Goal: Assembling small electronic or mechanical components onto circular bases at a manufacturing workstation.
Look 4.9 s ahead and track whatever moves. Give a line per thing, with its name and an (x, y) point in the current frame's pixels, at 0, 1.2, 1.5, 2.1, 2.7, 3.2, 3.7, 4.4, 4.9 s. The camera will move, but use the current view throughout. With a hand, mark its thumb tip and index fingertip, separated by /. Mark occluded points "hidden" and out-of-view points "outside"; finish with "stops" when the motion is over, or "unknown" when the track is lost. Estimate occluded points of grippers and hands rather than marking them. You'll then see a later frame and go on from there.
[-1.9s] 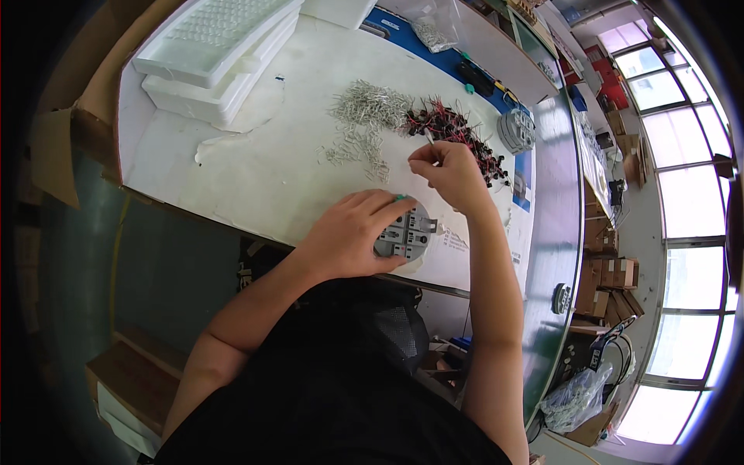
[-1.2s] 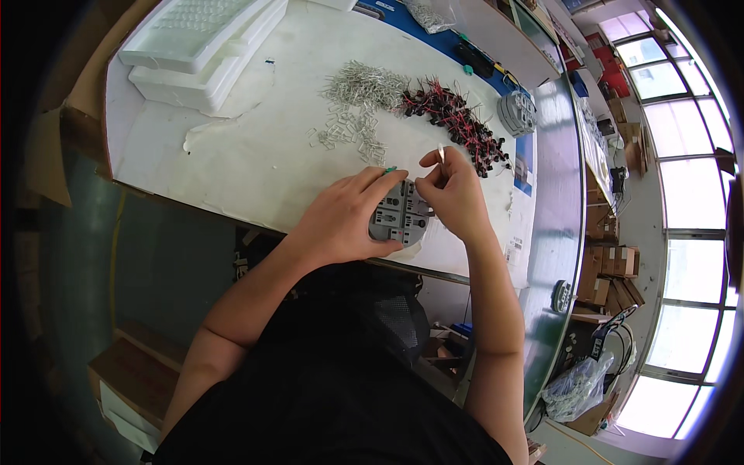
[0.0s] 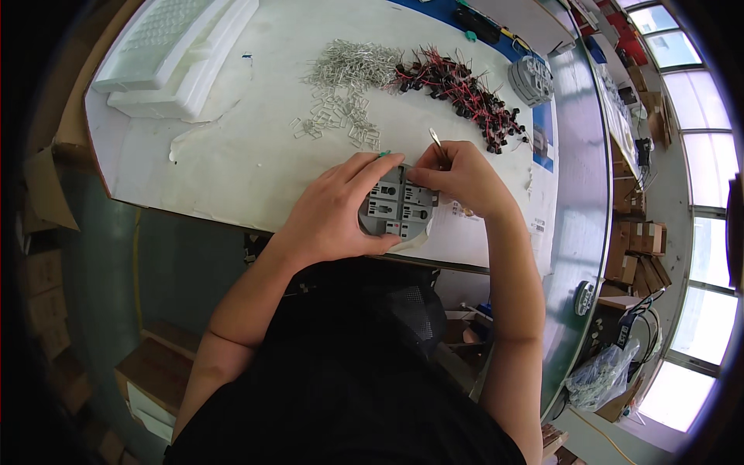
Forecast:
metal tweezers: (443, 155) (441, 153) (528, 156) (538, 141) (512, 199) (491, 224) (489, 236) (437, 220) (492, 225)
small green plastic cap: (384, 155) (415, 175) stops
black component with red leads: hidden hidden hidden (516, 145) (489, 170) (449, 197) (442, 205) (419, 209) (421, 216)
left hand: (389, 235)/(401, 158) (407, 187)/(413, 169) (400, 185)/(398, 170) (401, 207)/(409, 161) (438, 190)/(449, 170) (435, 207)/(442, 193) (423, 216)/(431, 195) (395, 211)/(392, 203) (404, 211)/(404, 200)
right hand: (414, 175)/(422, 177) (426, 151)/(421, 168) (505, 140)/(503, 140) (520, 140)/(521, 129) (491, 174)/(484, 154) (449, 202)/(455, 186) (440, 211)/(449, 190) (429, 219)/(426, 210) (500, 190)/(466, 224)

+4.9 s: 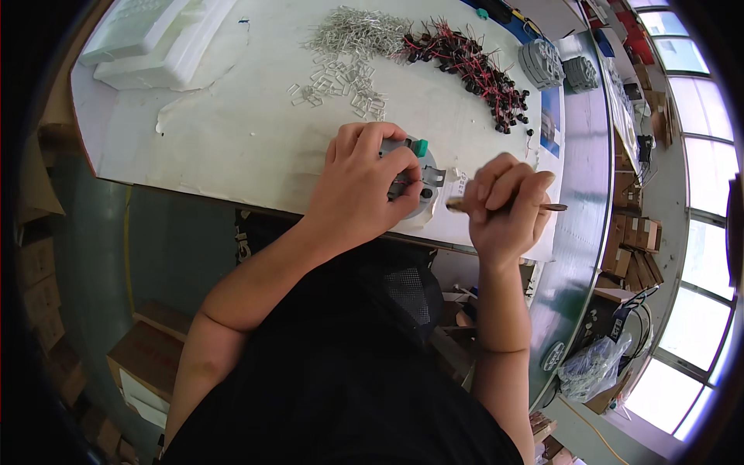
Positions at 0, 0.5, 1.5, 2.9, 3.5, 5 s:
metal tweezers: (505, 206) (472, 191) hidden hidden hidden hidden
left hand: (409, 187)/(410, 175) (410, 199)/(436, 140) (413, 228)/(405, 130) (418, 233)/(405, 133) (416, 229)/(404, 131) (408, 220)/(404, 130)
right hand: (516, 169)/(477, 203) (536, 164)/(473, 188) (418, 180)/(436, 199) (403, 191)/(418, 195) (409, 194)/(413, 190) (399, 191)/(406, 190)

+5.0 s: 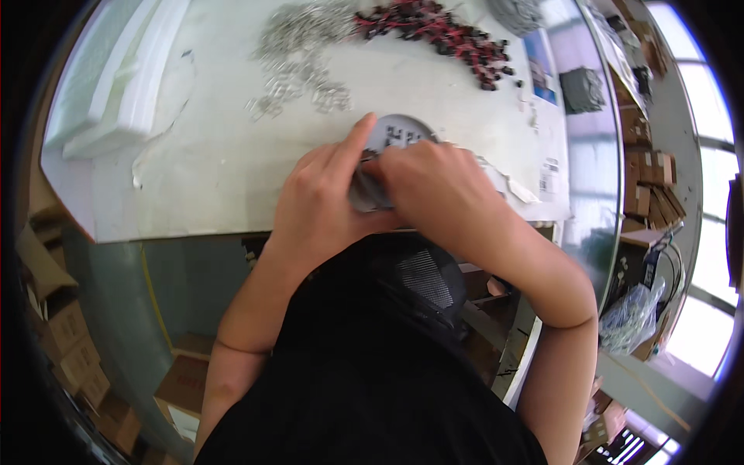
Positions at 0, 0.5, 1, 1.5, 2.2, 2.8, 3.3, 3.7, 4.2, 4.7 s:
round gray plastic base: (393, 159) (420, 143) (621, 209) (618, 288) stops
round gray plastic base: hidden (594, 104) (594, 104) (597, 123) (557, 125) (581, 128) (341, 156) (343, 151) (271, 154) (371, 170)
stack of round gray bases: (581, 90) (581, 90) (581, 90) (590, 128) (552, 132) (557, 138) stops
metal tweezers: hidden (433, 213) (630, 221) (576, 167) (591, 147) (619, 169) (414, 83) (363, 53) (405, 52) (440, 82)
small green plastic cap: hidden hidden (540, 73) (511, 120) (451, 208) (289, 186) (328, 124) (317, 121) (246, 116) (355, 118)
U-shaped metal clip: hidden hidden hidden hidden hidden hidden hidden (343, 90) (369, 98) (398, 108)
left hand: (404, 210)/(375, 116) (398, 154)/(401, 124) (550, 64)/(542, 68) (611, 117)/(601, 114) (458, 227)/(456, 211) (312, 220)/(303, 190) (364, 201)/(344, 123) (362, 195)/(336, 120) (295, 204)/(265, 102) (375, 208)/(377, 125)
right hand: (389, 180)/(397, 177) (437, 184)/(452, 144) (624, 206)/(622, 213) (601, 120)/(588, 119) (577, 117)/(575, 118) (602, 142)/(600, 143) (385, 106)/(389, 98) (352, 86)/(358, 76) (370, 61)/(376, 60) (412, 105)/(413, 104)

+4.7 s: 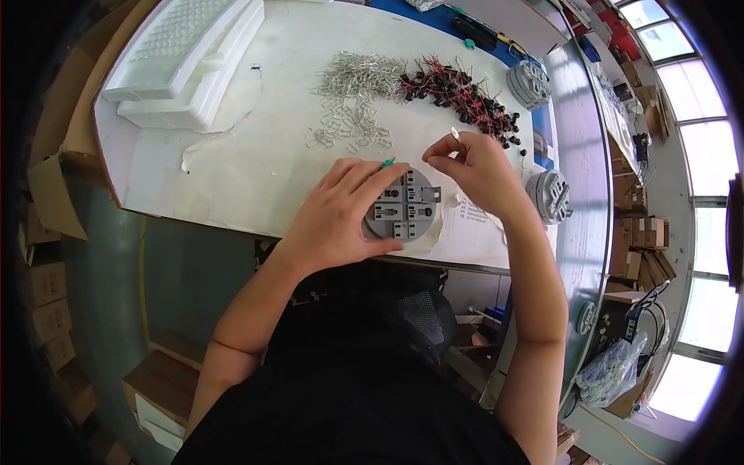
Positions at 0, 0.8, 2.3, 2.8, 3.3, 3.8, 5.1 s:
round gray plastic base: (401, 206) (399, 203) (444, 204) (443, 210) (441, 232) stops
metal tweezers: (459, 144) (447, 156) (464, 188) (527, 119) (527, 160) (518, 237) (488, 255)
small green plastic cap: (388, 163) (392, 167) (414, 178) (414, 182) (428, 183) stops
black component with red leads: hidden hidden hidden hidden (520, 139) (472, 217) (452, 235)
U-shaped metal clip: (422, 160) (417, 175) hidden hidden hidden hidden (419, 182)
left hand: (391, 241)/(407, 172) (392, 239)/(404, 174) (412, 189)/(416, 172) (411, 194)/(421, 171) (425, 186)/(420, 149) (456, 219)/(464, 214) (421, 229)/(415, 227)
right hand: (434, 160)/(434, 159) (423, 171)/(435, 172) (439, 160)/(431, 180) (505, 137)/(515, 141) (526, 147)/(524, 134) (465, 229)/(472, 213) (445, 243)/(454, 228)

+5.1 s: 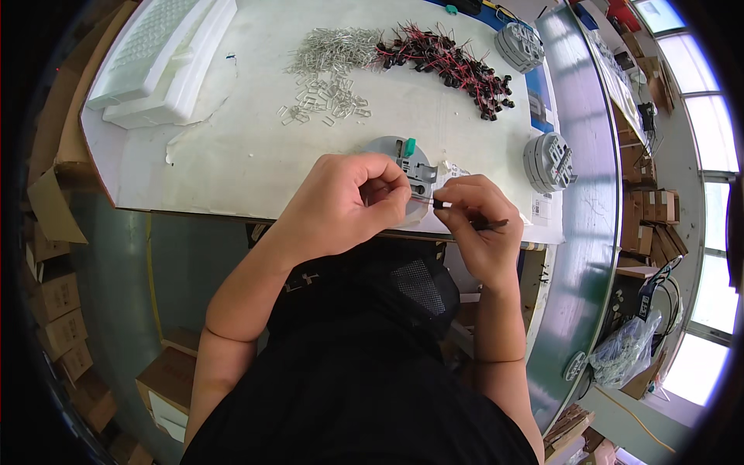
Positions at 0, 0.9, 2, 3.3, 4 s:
round gray plastic base: (398, 178) (398, 178) (402, 181) (411, 178) (418, 177)
metal tweezers: (481, 224) (488, 219) (491, 198) hidden hidden
black component with red leads: (438, 203) (444, 193) (419, 196) hidden hidden
left hand: (403, 199)/(398, 197) (409, 193)/(400, 193) (403, 189)/(396, 167) (409, 225)/(397, 136) (423, 225)/(395, 141)
right hand: (433, 213)/(440, 195) (435, 205)/(443, 187) (497, 166)/(465, 189) (426, 177)/(443, 193) (415, 182)/(433, 198)

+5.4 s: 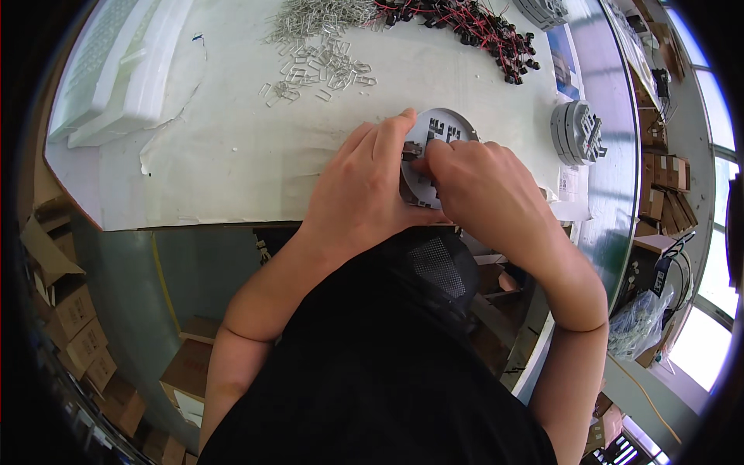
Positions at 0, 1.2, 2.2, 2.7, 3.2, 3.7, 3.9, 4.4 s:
round gray plastic base: (437, 158) (432, 172) (608, 220) (657, 241) stops
round gray plastic base: (586, 133) (586, 133) (586, 133) (565, 127) (414, 156) (416, 167) stops
metal tweezers: hidden hidden hidden hidden (523, 73) (553, 150) (531, 178) (521, 188)
small green plastic cap: hidden hidden (362, 156) (369, 110) (397, 109) (382, 96) hidden hidden
black component with red leads: hidden hidden hidden hidden (506, 76) (501, 114) (470, 159) (460, 166)
left hand: (442, 212)/(412, 115) (410, 211)/(397, 116) (365, 162)/(374, 144) (398, 184)/(389, 117) (417, 202)/(414, 110) (416, 180)/(404, 104) (429, 155)/(425, 113) (437, 175)/(424, 165)
right hand: (438, 181)/(446, 173) (431, 206)/(447, 176) (618, 148)/(614, 165) (584, 141)/(582, 155) (507, 78)/(516, 73) (504, 122)/(510, 104) (470, 165)/(475, 148) (458, 181)/(460, 161)

